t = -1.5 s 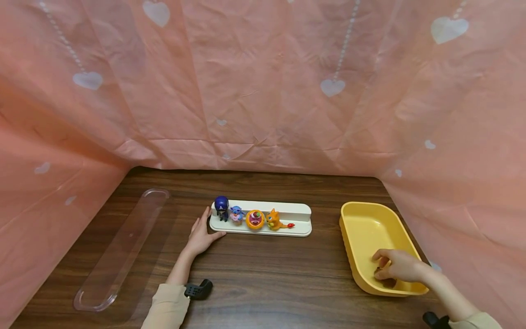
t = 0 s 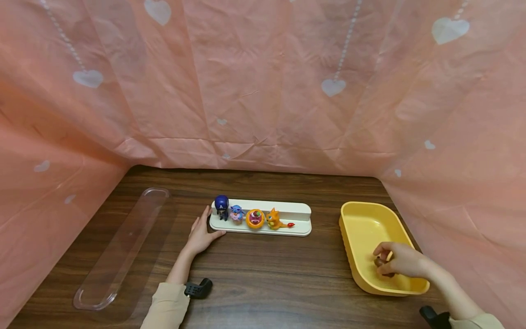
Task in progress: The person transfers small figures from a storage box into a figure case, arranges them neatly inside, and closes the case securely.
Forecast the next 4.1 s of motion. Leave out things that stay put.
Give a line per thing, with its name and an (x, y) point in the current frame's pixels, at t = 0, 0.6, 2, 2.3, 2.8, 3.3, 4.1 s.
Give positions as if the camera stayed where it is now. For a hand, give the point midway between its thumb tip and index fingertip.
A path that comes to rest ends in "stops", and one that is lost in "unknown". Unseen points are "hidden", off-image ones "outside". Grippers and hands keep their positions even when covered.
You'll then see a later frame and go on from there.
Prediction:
small brown figure: (383, 265) (382, 245) (352, 220) (344, 219) (332, 220) (315, 219) (307, 221)
right hand: (380, 264) (379, 249) (348, 220) (341, 219) (326, 216) (311, 217) (307, 220)

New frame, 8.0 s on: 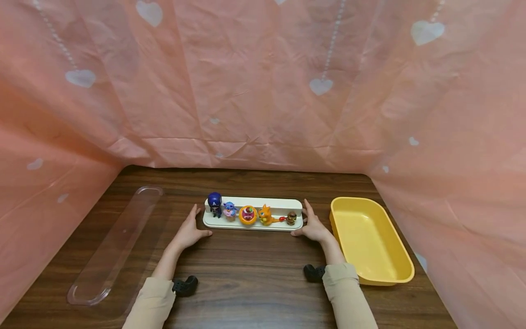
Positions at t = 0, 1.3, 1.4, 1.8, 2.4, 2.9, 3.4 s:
clear plastic case lid: (118, 244) (118, 244) (118, 244) (119, 242) (124, 220) (159, 196) (208, 185)
left hand: (208, 217) (126, 239) (125, 239) (124, 237) (124, 221) (156, 199) (203, 188)

